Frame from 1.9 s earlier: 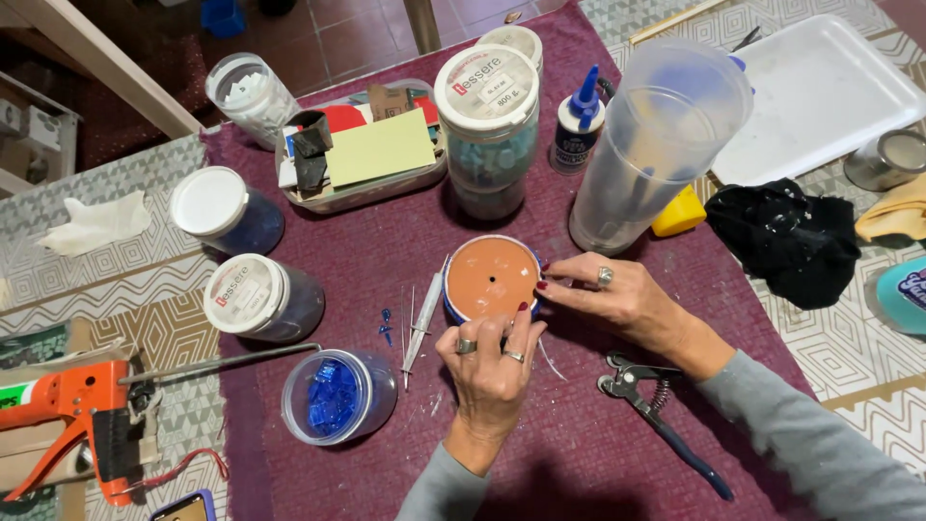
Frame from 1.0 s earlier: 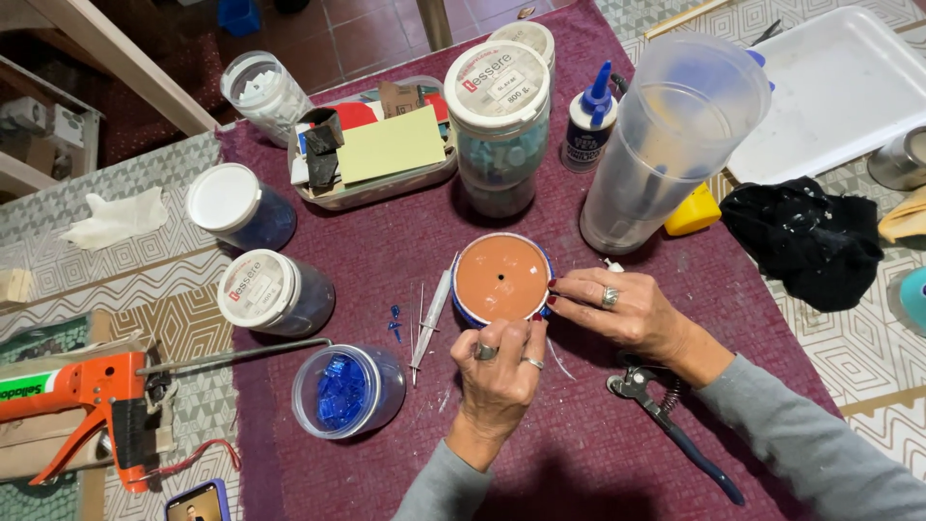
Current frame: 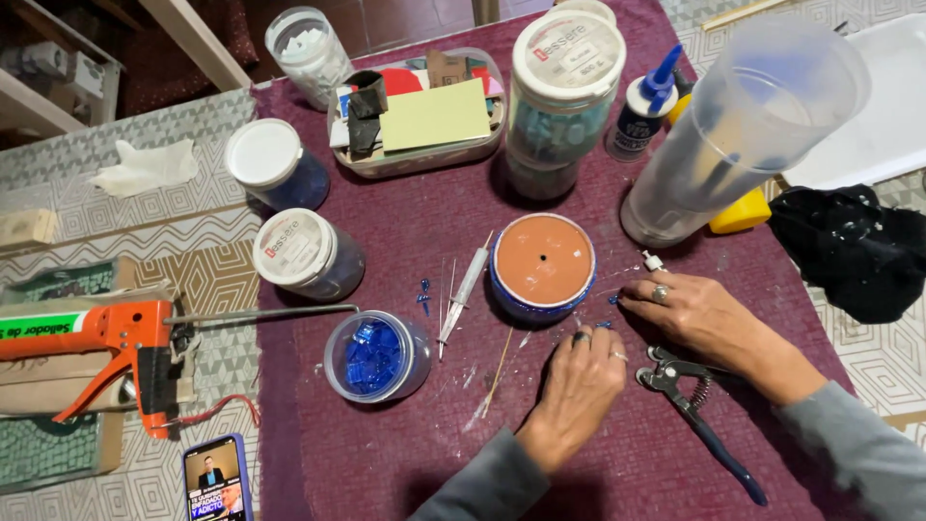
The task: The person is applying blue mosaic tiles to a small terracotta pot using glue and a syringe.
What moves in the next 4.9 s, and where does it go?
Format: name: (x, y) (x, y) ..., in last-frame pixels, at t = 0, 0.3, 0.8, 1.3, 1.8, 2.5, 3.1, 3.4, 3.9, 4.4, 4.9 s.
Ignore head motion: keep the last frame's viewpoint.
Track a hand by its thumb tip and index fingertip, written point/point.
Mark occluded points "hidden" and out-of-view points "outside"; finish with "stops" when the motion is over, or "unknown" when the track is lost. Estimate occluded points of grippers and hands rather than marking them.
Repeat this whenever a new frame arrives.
left hand: (609, 354)/(608, 342) (546, 352)/(550, 342) (525, 324)/(532, 310) (556, 365)/(545, 382) (533, 372)/(534, 371) (493, 317)/(499, 292) (501, 341)/(504, 325) (509, 394)/(514, 379) (503, 378)/(484, 319) (516, 368)/(483, 305) (484, 312)/(511, 286)
right hand: (646, 323)/(623, 302) (601, 334)/(586, 316) (570, 326)/(561, 316) (595, 356)/(585, 345) (600, 378)/(583, 356) (530, 329)/(519, 314) (546, 382)/(543, 368) (544, 397)/(541, 382) (532, 309)/(514, 230) (543, 292)/(514, 219) (548, 275)/(538, 201)

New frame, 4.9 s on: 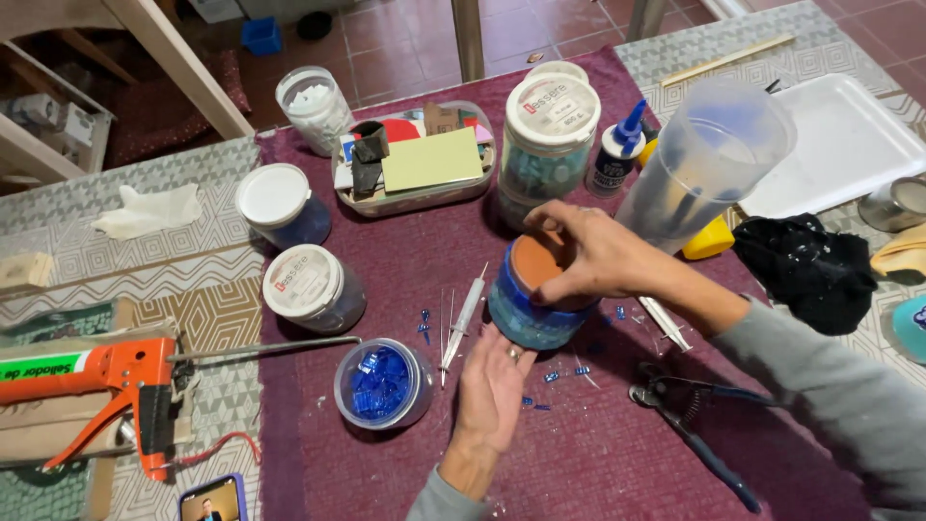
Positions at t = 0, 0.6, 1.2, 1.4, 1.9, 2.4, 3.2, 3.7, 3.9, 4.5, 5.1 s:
syringe of white glue: (664, 323) (664, 323) (664, 323) (650, 342) (595, 413) (541, 485) (526, 475) (509, 500) (514, 500) (531, 498) (541, 482)
black cloth: (805, 269) (805, 269) (818, 249) (819, 273) (715, 362) (618, 421) (465, 514) (465, 510) (458, 503) stops
left hand: (490, 330)/(513, 307) (490, 337)/(515, 317) (858, 271)/(875, 254) (841, 269)/(837, 266) (680, 329)/(686, 319) unknown
right hand: (547, 294)/(534, 229) (526, 303)/(535, 231) (705, 361)/(710, 337) (741, 370)/(746, 341) (709, 516)/(745, 497) (575, 503)/(561, 471) (582, 483)/(540, 448) (543, 503)/(528, 474) (542, 513)/(528, 484) (554, 519)/(534, 499) (566, 507)/(552, 484)

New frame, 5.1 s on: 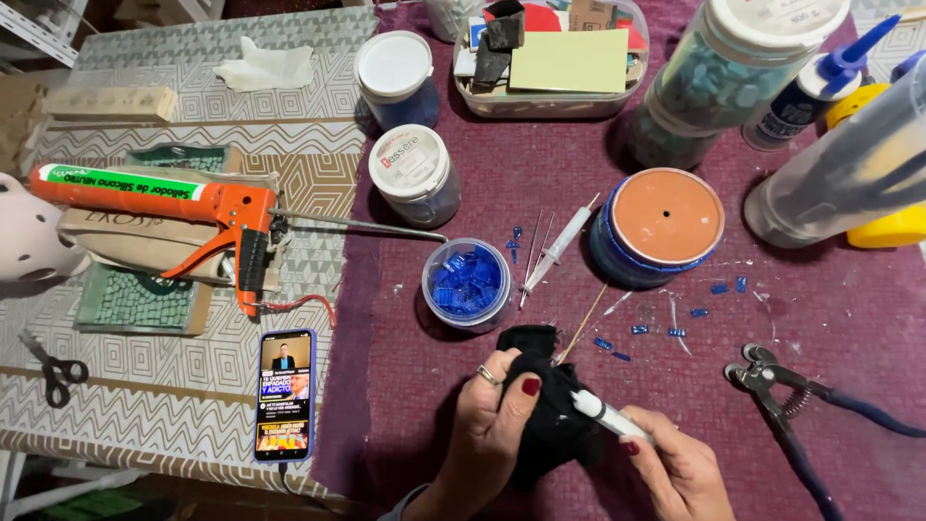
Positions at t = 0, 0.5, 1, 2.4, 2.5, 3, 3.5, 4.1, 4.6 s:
terracotta pot with blue mosaic tiles: (658, 226) (658, 226) (658, 226) (637, 232) (639, 231) (640, 228) (650, 248) (656, 275) (656, 288)
syringe of white glue: (611, 418) (604, 439) (605, 443) (639, 176) (640, 173) (653, 148) (736, 105) (867, 136) outside
black cloth: (544, 408) (547, 415) (558, 417) (522, 188) stops
left hand: (537, 389)/(549, 382) (562, 416)/(565, 428) (556, 403)/(562, 417) (585, 234)/(597, 173) (590, 283)/(602, 225) (614, 307)/(603, 259) (523, 281)/(622, 231) (539, 304)/(659, 245) (594, 340)/(646, 260)
right hand: (630, 448)/(619, 424) (623, 462)/(598, 447) (630, 467)/(604, 471) (650, 257)/(666, 168) (654, 253)/(666, 166) (654, 243)/(679, 163) (700, 241)/(709, 164) (873, 176)/(815, 193) outside

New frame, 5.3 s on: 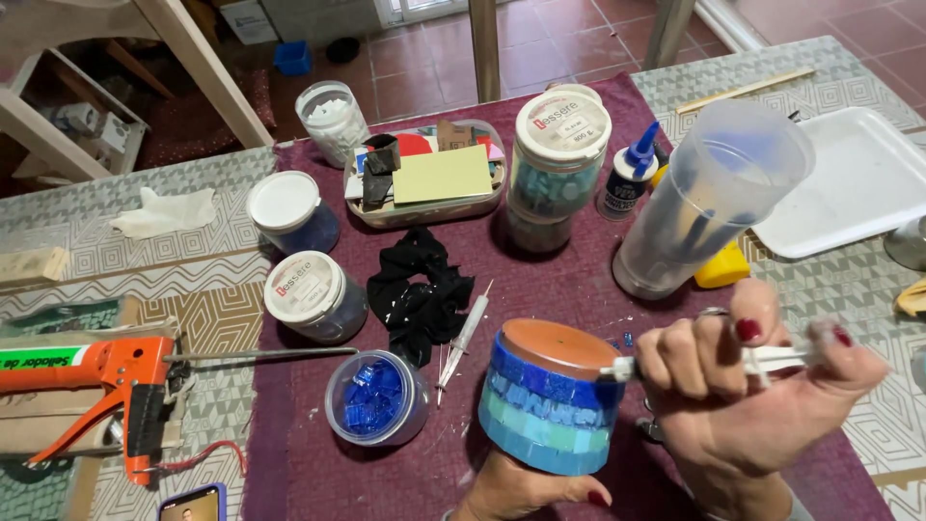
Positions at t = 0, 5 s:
syringe of white glue: (709, 365) (735, 323)
right hand: (834, 324)/(755, 351) (867, 290)/(760, 295)

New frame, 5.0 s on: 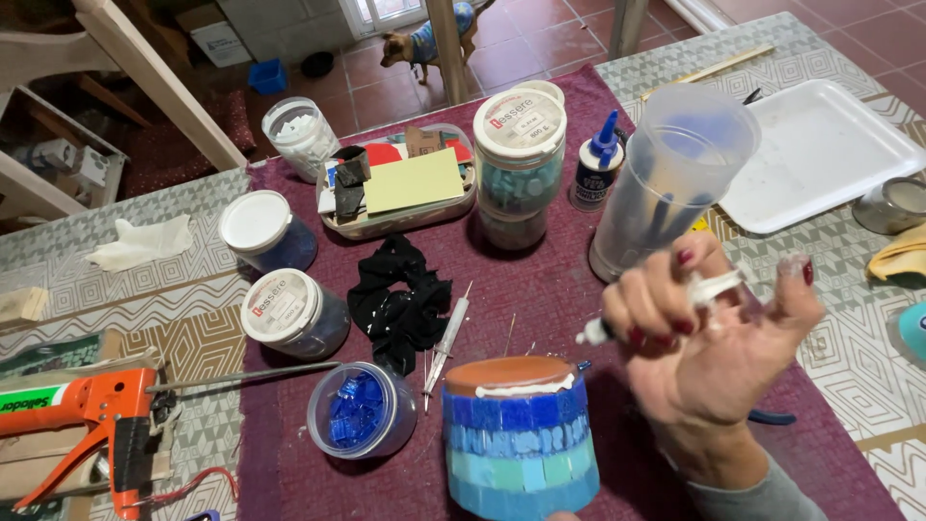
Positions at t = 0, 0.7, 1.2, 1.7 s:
terracotta pot with blue mosaic tiles: hidden hidden (461, 402) (463, 343)
syringe of white glue: (668, 304) (681, 324) (672, 342) (660, 336)
right hand: (791, 261)/(691, 275) (732, 349)/(733, 332) (694, 377)/(700, 362) (534, 437)/(530, 417)

